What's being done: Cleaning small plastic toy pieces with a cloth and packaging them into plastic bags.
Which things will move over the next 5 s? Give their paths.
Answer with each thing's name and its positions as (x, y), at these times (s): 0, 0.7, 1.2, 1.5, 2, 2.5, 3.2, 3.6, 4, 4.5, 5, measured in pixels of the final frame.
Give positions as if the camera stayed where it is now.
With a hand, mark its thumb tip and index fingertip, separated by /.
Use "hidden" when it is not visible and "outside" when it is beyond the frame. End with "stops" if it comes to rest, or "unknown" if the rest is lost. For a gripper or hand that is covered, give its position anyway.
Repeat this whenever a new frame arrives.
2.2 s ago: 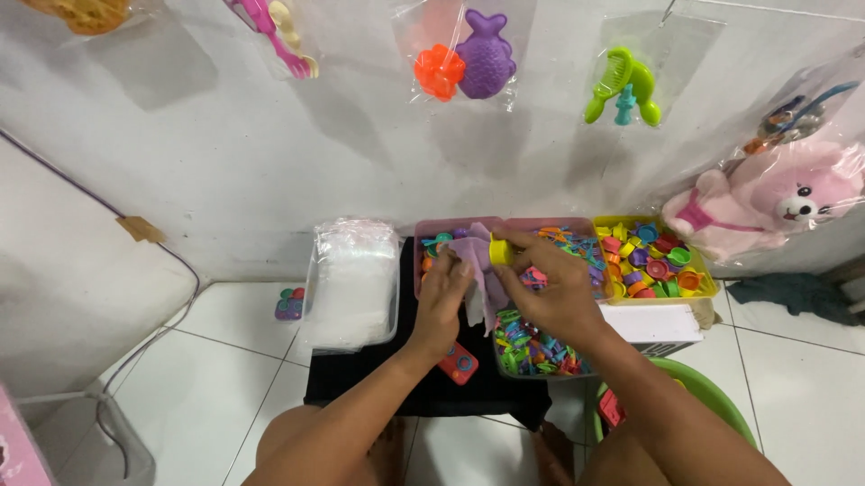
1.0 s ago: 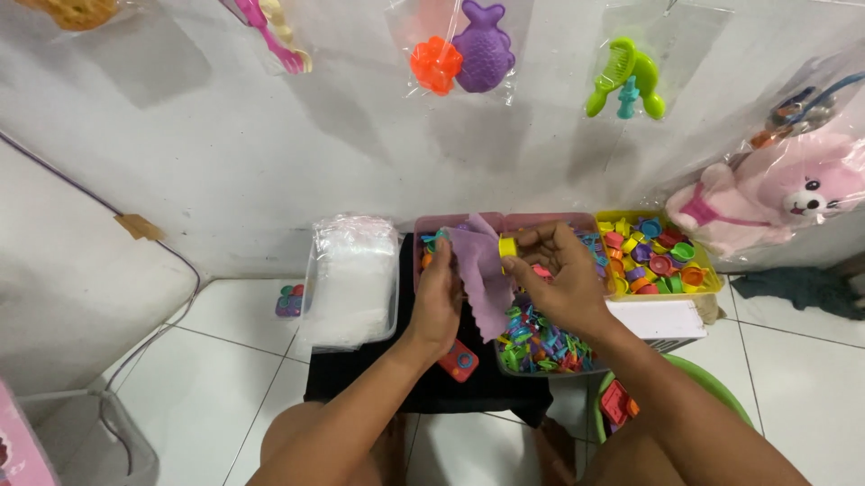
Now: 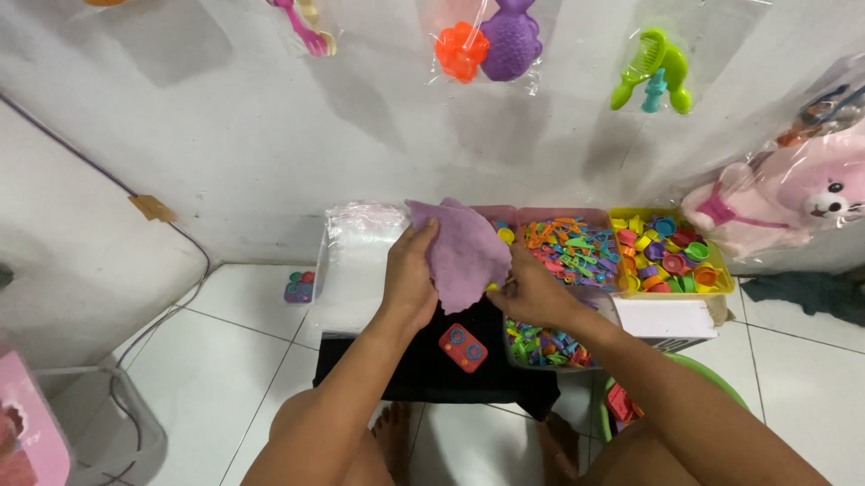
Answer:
purple and grey cloth: (464, 254) (435, 243) (448, 245) (452, 248) (453, 248) (458, 249) (454, 252) (477, 254) (492, 274) (490, 282) (499, 293)
small yellow toy pot: (492, 288) (479, 326) stops
teal toy frying pan: hidden hidden hidden hidden hidden hidden (500, 227) (509, 217) (492, 248) (497, 262) (495, 252)
left hand: (434, 217)/(443, 218) (377, 210)/(395, 210) (384, 208)/(408, 208) (390, 211)/(414, 208) (396, 210)/(417, 207) (403, 209)/(423, 209) (407, 213)/(424, 210) (447, 230)/(454, 220) (482, 266)/(473, 238) (471, 267)/(482, 269) (492, 278)/(493, 279)
right hand: (488, 298)/(493, 264) (487, 276)/(493, 272) (505, 275)/(515, 263) (511, 268)/(514, 253) (503, 271)/(510, 255) (503, 274)/(511, 247) (515, 239)/(511, 233) (529, 228)/(532, 213) (513, 259)/(510, 251) (505, 262)/(500, 259) (524, 264)/(511, 262)

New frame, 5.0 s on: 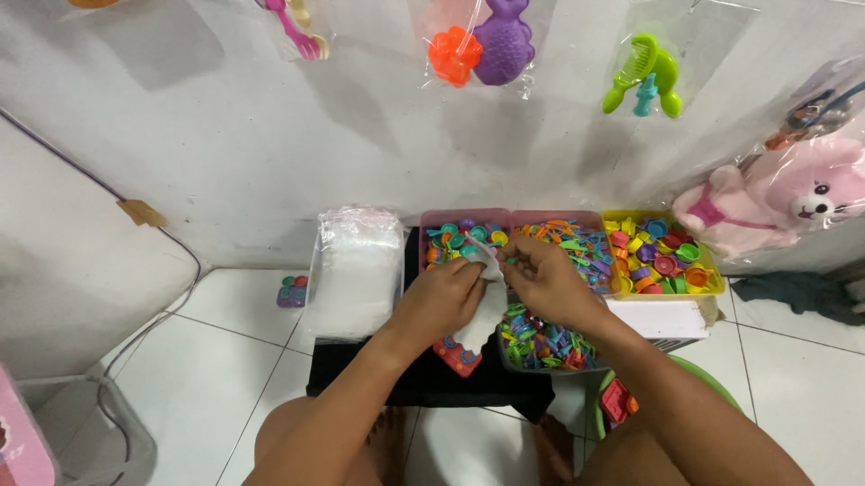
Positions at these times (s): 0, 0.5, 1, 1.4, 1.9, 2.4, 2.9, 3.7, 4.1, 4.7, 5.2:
purple and grey cloth: (485, 294) (471, 254) (477, 252) (476, 259) (476, 247) (478, 256) (490, 283) (469, 258) (471, 254) (481, 246) (472, 249)
teal toy frying pan: (482, 254) (482, 245) (482, 237) (482, 241) (482, 247) hidden hidden hidden hidden (489, 240) (485, 248)
left hand: (478, 280)/(478, 281) (462, 249)/(465, 236) (475, 249)/(468, 232) (475, 254)/(467, 240) (480, 260)/(477, 239) (478, 245)/(468, 269) (479, 279)/(463, 293) (463, 242)/(471, 250) (464, 244)/(469, 237) (484, 252)/(487, 244) (486, 260)/(470, 240)
right hand: (510, 266)/(497, 264) (489, 270)/(492, 267) (486, 272)/(486, 269) (470, 282)/(481, 277) (484, 278)/(488, 276) (470, 286)/(481, 279) (499, 263)/(499, 256) (495, 260)/(497, 261) (483, 276)/(482, 276) (486, 270)/(490, 274) (482, 284)/(490, 290)

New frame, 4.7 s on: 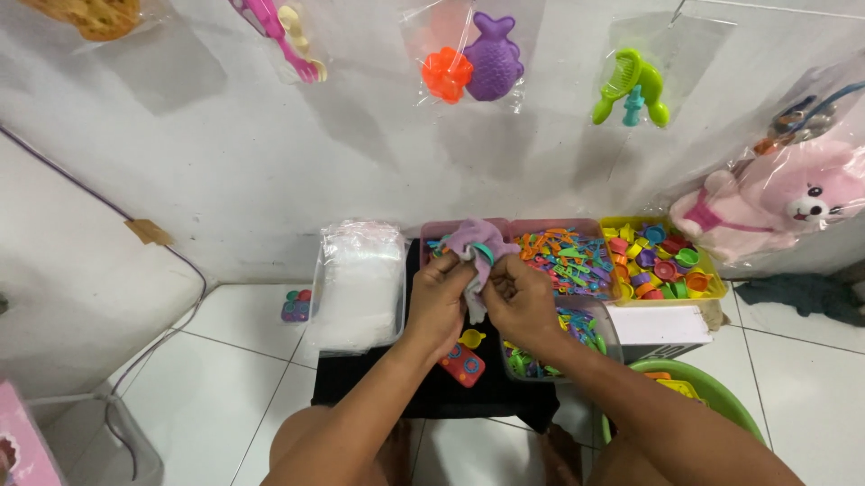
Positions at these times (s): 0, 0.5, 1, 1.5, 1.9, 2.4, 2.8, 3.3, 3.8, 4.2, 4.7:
purple and grey cloth: (477, 257) (469, 260) (471, 273) (480, 292) (490, 292) (479, 278) (432, 250) (439, 253) (447, 273) (456, 275) (455, 279)
teal toy frying pan: (482, 251) (478, 258) (483, 257) (497, 255) (508, 254) (526, 241) (491, 296) (471, 322) stops
left hand: (481, 262)/(483, 255) (483, 270)/(467, 251) (469, 258)/(473, 259) (478, 264)/(476, 267) (498, 275)/(488, 261) (469, 274)/(466, 262) (384, 248)/(391, 243) (366, 231)/(412, 223) (418, 238)/(433, 242) (432, 241)/(443, 246) (432, 244)/(445, 247)
right hand: (485, 279)/(488, 284) (480, 294)/(489, 300) (485, 295)/(484, 295) (500, 266)/(497, 252) (517, 256)/(512, 243) (534, 232)/(536, 223) (498, 287)/(494, 281) (531, 246)/(530, 239) (582, 268)/(582, 264) (529, 286)/(530, 288) (537, 280)/(540, 279)

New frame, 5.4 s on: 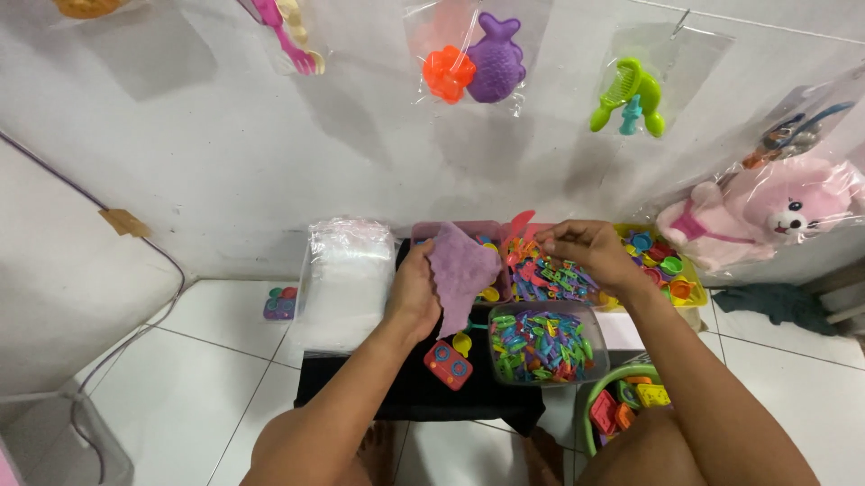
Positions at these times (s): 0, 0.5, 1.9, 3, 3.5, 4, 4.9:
purple and grey cloth: (459, 271) (464, 284) (461, 308) (459, 313) (458, 306) (461, 308) (474, 280)
red toy utensil set: (522, 235) (491, 277) (502, 274) (479, 280) (501, 286) (500, 282) (495, 264)
left hand: (435, 232)/(449, 237) (480, 265)/(468, 263) (487, 274)/(486, 269) (482, 266)/(484, 279) (490, 272)/(486, 262) (490, 272)/(486, 261) (452, 246)/(443, 258)
right hand: (545, 245)/(542, 239) (514, 265)/(509, 254) (506, 268)/(503, 266) (500, 273)/(498, 269) (504, 265)/(500, 279) (502, 270)/(502, 277) (511, 246)/(511, 252)

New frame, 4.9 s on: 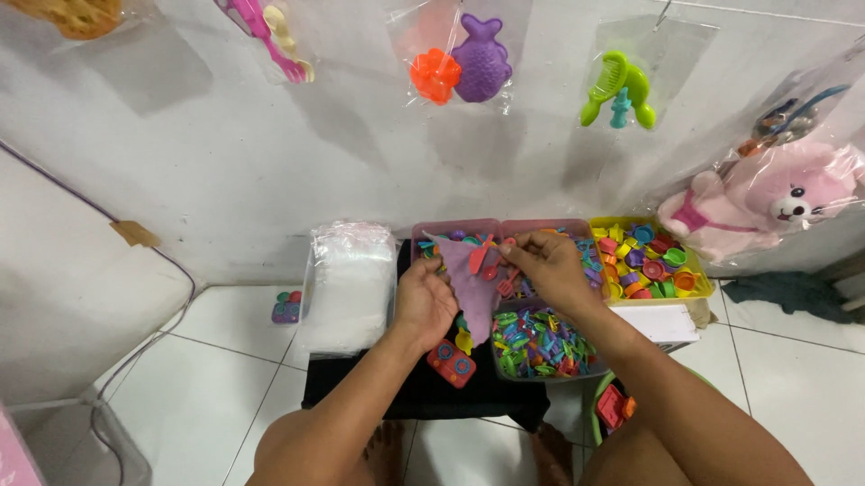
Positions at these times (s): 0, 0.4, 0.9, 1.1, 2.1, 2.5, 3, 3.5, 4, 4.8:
purple and grey cloth: (469, 281) (467, 285) (464, 280) (464, 285) (482, 296) (473, 280) (474, 280) (472, 284) (468, 283) (477, 292)
red toy utensil set: (492, 265) (487, 275) (490, 278) (493, 291) (495, 288) (494, 285) (493, 284) (485, 291) (487, 286) (481, 240)
left hand: (446, 247)/(438, 260) (477, 272)/(461, 260) (446, 250)/(438, 263) (480, 278)/(472, 270) (490, 283)/(476, 274) (478, 269)/(466, 266) (479, 276)/(468, 271) (480, 264)/(461, 272) (473, 271)/(464, 274) (479, 269)/(469, 265)
right hand: (508, 246)/(508, 252) (493, 255)/(495, 251) (498, 253)/(501, 252) (495, 258)/(499, 260) (500, 249)/(505, 246) (503, 251)/(504, 245) (501, 258)/(507, 231) (495, 270)/(495, 240) (500, 259)/(500, 239) (489, 267)/(495, 239)

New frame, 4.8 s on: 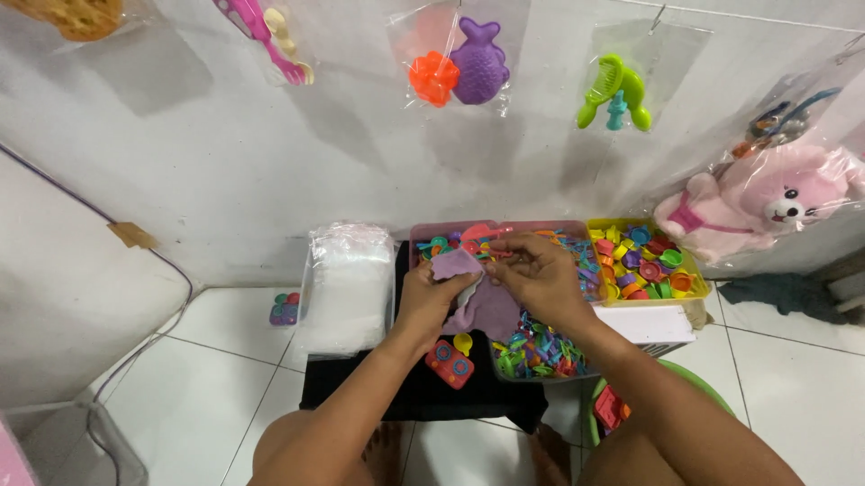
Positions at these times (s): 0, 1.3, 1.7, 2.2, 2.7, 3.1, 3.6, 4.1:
purple and grey cloth: (477, 294) (452, 261) (479, 297) (484, 299) (488, 306) (481, 306) (479, 297) (479, 290)
red toy utensil set: (481, 243) (468, 241) (495, 288) (503, 289) (509, 299) (505, 292) (503, 265) (507, 257)
left hand: (479, 271)/(470, 268) (451, 244)/(446, 253) (481, 279)/(476, 280) (470, 247)/(472, 266) (493, 278)/(491, 280) (482, 278)/(481, 283) (496, 279)/(485, 272) (488, 285)/(483, 264)
right hand: (489, 270)/(495, 241) (484, 263)/(481, 245) (498, 262)/(500, 245) (505, 260)/(507, 259) (506, 253)/(507, 255) (508, 254)/(505, 251) (498, 277)/(505, 242) (498, 267)/(508, 240)

